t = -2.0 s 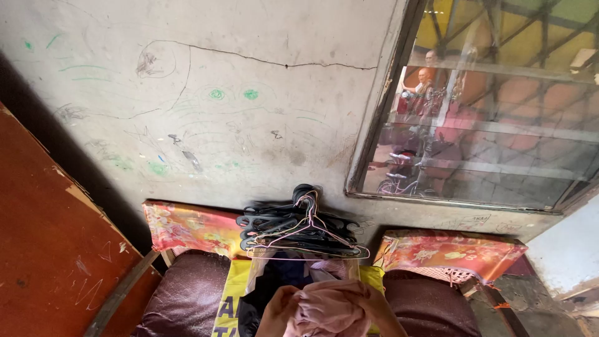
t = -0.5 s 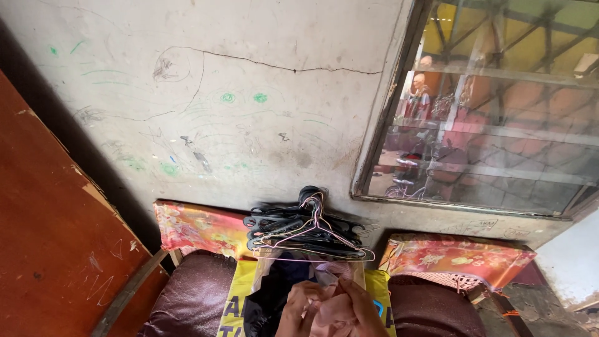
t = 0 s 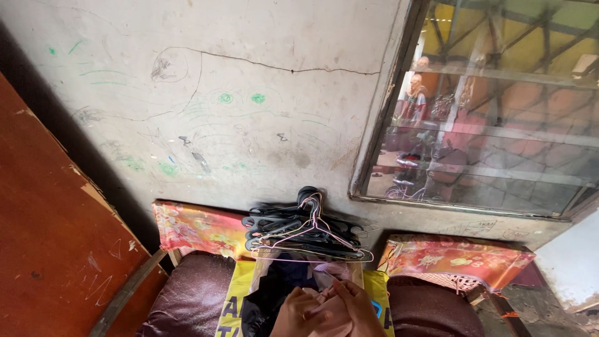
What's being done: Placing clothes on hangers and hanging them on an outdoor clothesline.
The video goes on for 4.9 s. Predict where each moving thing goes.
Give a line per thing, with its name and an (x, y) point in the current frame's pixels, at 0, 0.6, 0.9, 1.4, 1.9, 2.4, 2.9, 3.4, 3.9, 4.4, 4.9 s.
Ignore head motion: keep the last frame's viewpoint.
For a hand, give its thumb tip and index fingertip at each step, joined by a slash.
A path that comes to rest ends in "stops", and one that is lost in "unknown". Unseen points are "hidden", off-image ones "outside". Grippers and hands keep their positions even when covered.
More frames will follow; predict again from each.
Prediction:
pink T-shirt: (329, 316) (319, 307) (303, 302) (300, 298) (290, 314) (291, 311) (296, 311) (302, 307) (305, 307) (295, 309) (295, 309)
left hand: (332, 313)/(307, 319) (316, 298)/(322, 288) (289, 280)/(294, 283) (237, 275)/(231, 280) (306, 306)/(307, 303) (301, 325)/(297, 317) (324, 324)/(318, 323) (298, 288)/(299, 296) (298, 296)/(301, 279) (307, 294)/(303, 281) (307, 294)/(297, 300)
right hand: (334, 281)/(329, 292) (329, 296)/(328, 273) (335, 300)/(336, 284) (338, 291)/(339, 290) (329, 326)/(333, 320) (331, 314)/(335, 316) (334, 296)/(334, 299) (339, 284)/(338, 288) (332, 285)/(336, 279) (315, 315)/(318, 320) (321, 313)/(319, 321)

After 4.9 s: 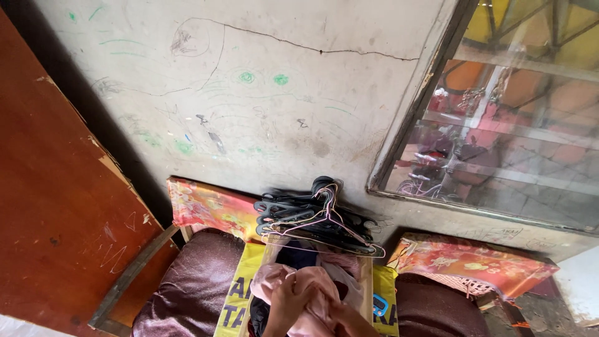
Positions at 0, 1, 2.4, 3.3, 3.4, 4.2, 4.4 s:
left hand: (315, 286)/(304, 290) (315, 290)/(305, 283) (322, 285)/(317, 280) (321, 278)/(318, 277) (328, 283)/(325, 278) (347, 296)/(339, 282) (348, 303)/(338, 285)
right hand: (326, 303)/(324, 311) (371, 281)/(375, 281) (333, 294)/(328, 277) (355, 284)/(360, 285) (343, 297)/(350, 297) (332, 302)/(333, 290) (358, 290)/(361, 286)

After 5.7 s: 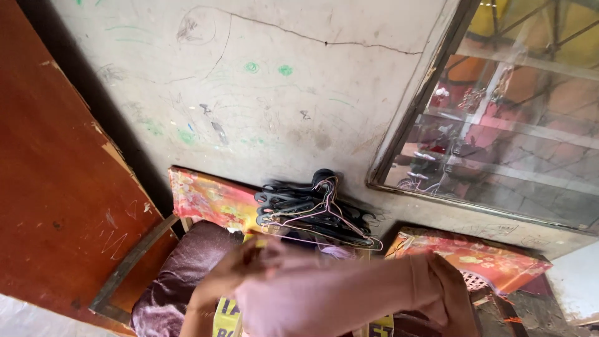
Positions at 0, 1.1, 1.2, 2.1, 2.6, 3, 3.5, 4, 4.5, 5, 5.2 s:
pink T-shirt: (323, 292) (313, 292) (315, 292) (333, 289) (322, 290) (327, 288) (326, 288) (320, 281) (321, 278) (315, 268) (283, 289)
left hand: (271, 272)/(275, 245) (257, 284)/(257, 286) (259, 283)/(258, 282) (260, 251)/(246, 234) (277, 301)/(274, 280) (307, 288)/(308, 277) (276, 259)/(286, 253) (271, 258)/(274, 253) (265, 256)/(267, 253) (226, 245)/(227, 249) (212, 272)/(200, 268)
right hand: (432, 263)/(422, 259) (368, 297)/(368, 313) (369, 296)/(370, 302) (410, 254)/(413, 254) (368, 305)/(372, 303) (321, 317)/(311, 307) (315, 311)/(333, 293) (362, 301)/(365, 303) (420, 259)/(421, 253) (361, 221)/(366, 199) (352, 285)/(350, 282)

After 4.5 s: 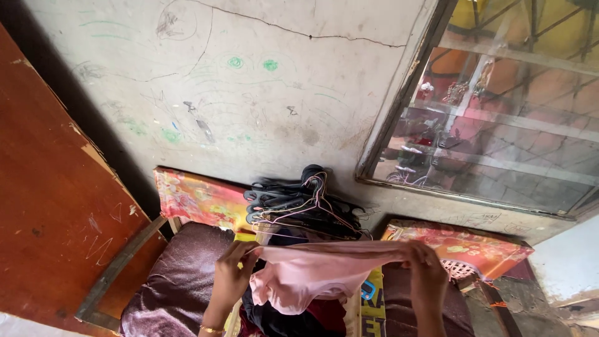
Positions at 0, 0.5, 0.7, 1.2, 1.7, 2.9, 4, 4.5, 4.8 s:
pink T-shirt: (314, 271) (307, 261) (276, 284) (285, 283) (296, 275) (311, 278) (304, 274) (309, 275) (313, 280)
thin dark wire hanger: hidden hidden hidden hidden hidden (317, 224) (318, 223) (329, 232) (337, 233)
left hand: (257, 252)/(259, 248) (217, 242)/(218, 246) (204, 271)/(191, 267) (343, 289)/(357, 282) (286, 241)/(285, 234) (287, 271)/(286, 263) (291, 268)/(285, 269) (281, 262)/(280, 264) (291, 267)/(293, 268)
right hand: (409, 249)/(410, 243) (351, 214)/(355, 191) (344, 277)/(343, 275) unknown

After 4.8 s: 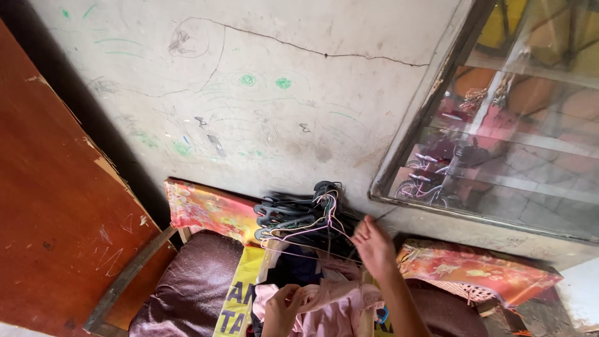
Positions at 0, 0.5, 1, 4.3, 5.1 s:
pink T-shirt: (323, 307) (320, 320) (320, 321) (312, 312) (319, 324)
thin dark wire hanger: (350, 260) (327, 272) (330, 272) hidden hidden
left hand: (300, 292)/(302, 293) (296, 301)/(297, 299) (300, 293)/(298, 300) (305, 305)/(283, 312) (297, 290)/(274, 303)
right hand: (367, 220)/(367, 235) (345, 240)/(349, 252) (346, 250)/(352, 261) (344, 296)/(349, 304) (362, 290)/(361, 286)

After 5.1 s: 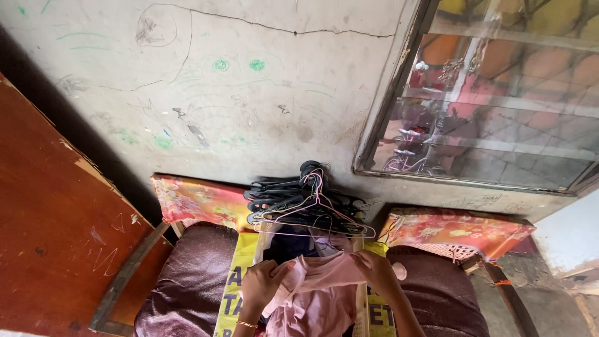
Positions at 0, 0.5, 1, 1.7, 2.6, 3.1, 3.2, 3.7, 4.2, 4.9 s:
thin dark wire hanger: hidden hidden hidden (325, 241) (325, 248) (325, 235) (324, 235) (315, 237) (315, 242) (317, 251)
left hand: (291, 266)/(269, 281) (273, 249)/(255, 262) (274, 247)/(261, 261) (260, 251)/(261, 244) (289, 257)/(277, 274) (284, 253)/(275, 232) (287, 250)/(279, 230) (271, 246)/(270, 250) (267, 248)/(257, 261) (280, 261)/(274, 254)
right hand: (352, 259)/(350, 256) (372, 250)/(370, 240) (367, 253)/(360, 239) (369, 249)/(369, 243) (351, 256)/(355, 252) (360, 242)/(356, 234) (354, 242)/(351, 234) (358, 250)/(358, 242) (376, 250)/(375, 248) (352, 266)/(357, 270)

